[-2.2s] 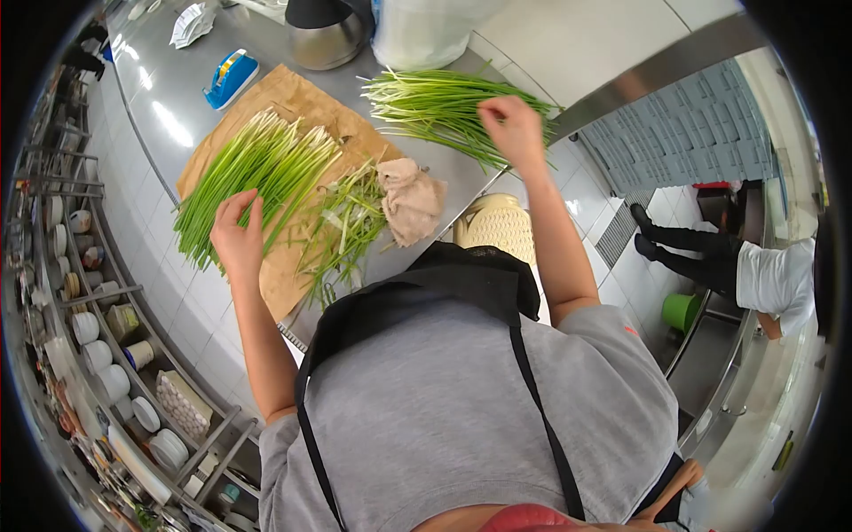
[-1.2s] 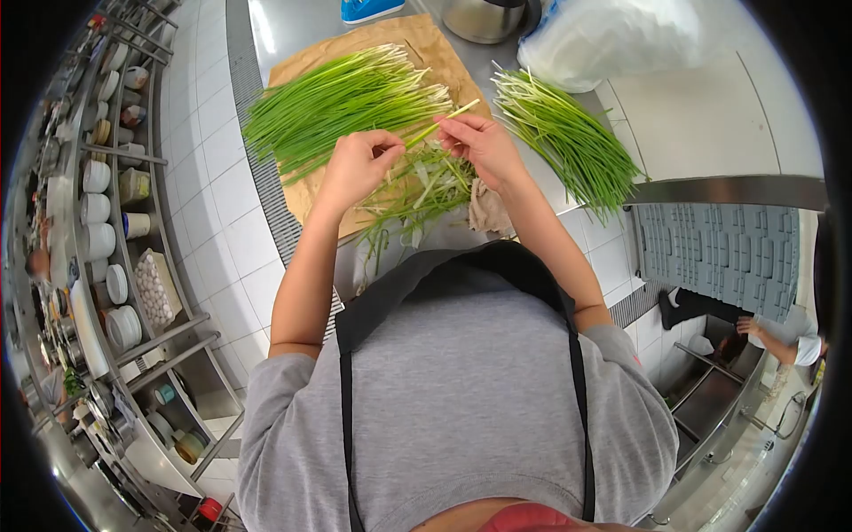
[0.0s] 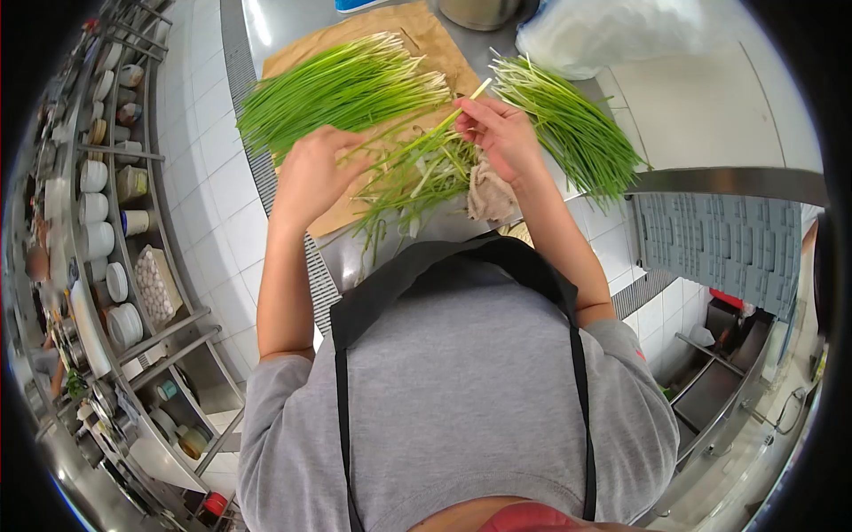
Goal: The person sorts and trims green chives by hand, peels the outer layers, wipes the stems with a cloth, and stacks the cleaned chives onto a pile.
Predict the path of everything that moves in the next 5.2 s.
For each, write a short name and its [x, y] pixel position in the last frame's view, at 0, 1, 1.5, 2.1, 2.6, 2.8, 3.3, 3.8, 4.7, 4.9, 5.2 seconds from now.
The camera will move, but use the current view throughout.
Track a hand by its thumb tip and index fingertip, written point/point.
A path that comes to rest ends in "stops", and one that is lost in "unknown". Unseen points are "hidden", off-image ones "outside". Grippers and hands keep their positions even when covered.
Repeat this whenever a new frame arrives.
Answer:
green chive stalk: [415, 144] [437, 160] [432, 128] [422, 142] [426, 143] [426, 147] [426, 165] [424, 163] [447, 148] stops
left hand: [365, 157]/[355, 140] [406, 98]/[403, 96] [417, 102]/[418, 101] [424, 135]/[421, 135] [423, 136]/[420, 138] [425, 136]/[421, 130] [419, 89]/[418, 83] [409, 113]/[405, 98] [365, 167]/[360, 164] [367, 137]/[363, 132] [450, 131]/[444, 126]
right hand: [469, 103]/[458, 104] [477, 122]/[488, 100] [451, 110]/[447, 116] [437, 132]/[435, 133] [440, 127]/[439, 125] [435, 137]/[435, 138] [432, 152]/[431, 152] [431, 151]/[428, 155] [517, 89]/[505, 90] [501, 93]/[489, 94] [484, 95]/[473, 98]

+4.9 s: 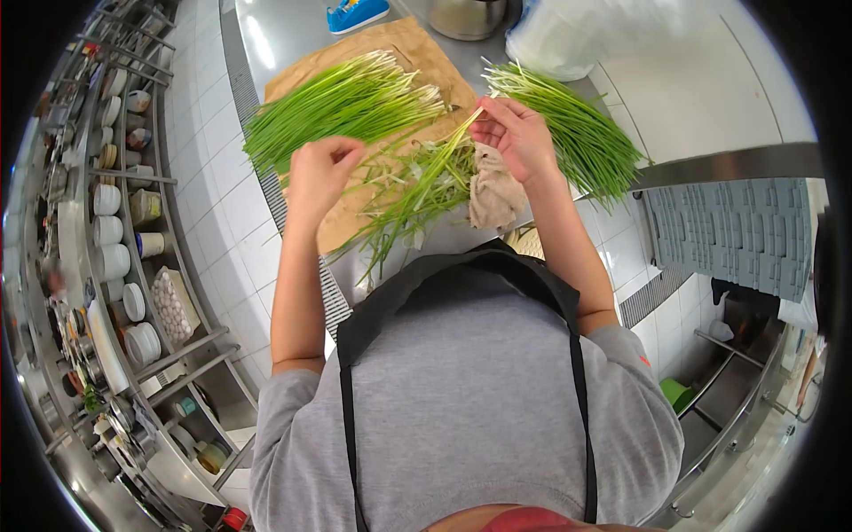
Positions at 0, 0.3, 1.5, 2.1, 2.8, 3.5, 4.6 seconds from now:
green chive stalk: [437, 160] [435, 157] [451, 116] [563, 68] [497, 183] [498, 156] hidden
green chive stalk: hidden hidden hidden hidden [424, 173] [440, 130] hidden
left hand: [364, 154]/[361, 150] [442, 143]/[437, 138] [401, 166]/[396, 190] [359, 152]/[362, 157] [431, 167]/[424, 168] [390, 116]/[382, 117] [378, 182]/[375, 176]
right hand: [489, 102]/[479, 103] [471, 104]/[461, 108] [546, 51]/[537, 47] [654, 58]/[640, 46] [455, 112]/[461, 120] [499, 55]/[506, 63] [545, 72]/[542, 56]

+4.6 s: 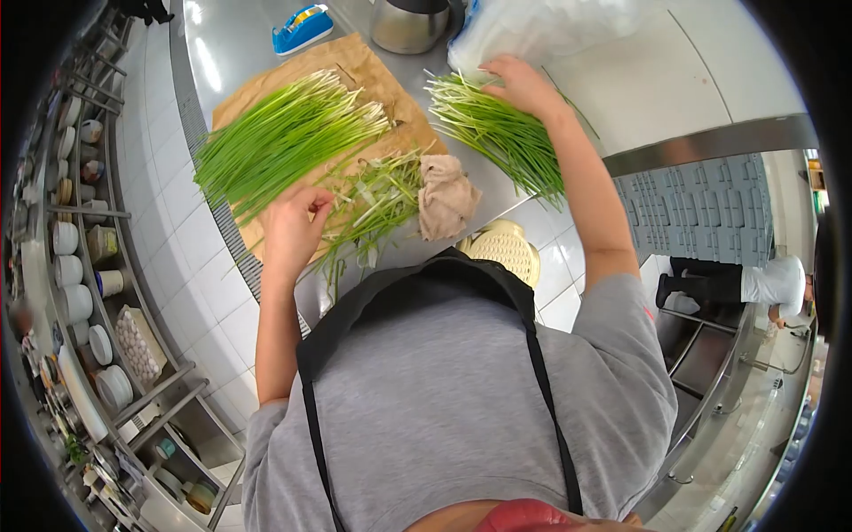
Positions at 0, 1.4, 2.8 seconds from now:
left hand: [328, 205]/[325, 199] [355, 193]/[347, 192] [340, 215]/[327, 197]
right hand: [488, 80]/[484, 65] [476, 131]/[479, 126] [445, 150]/[445, 133]

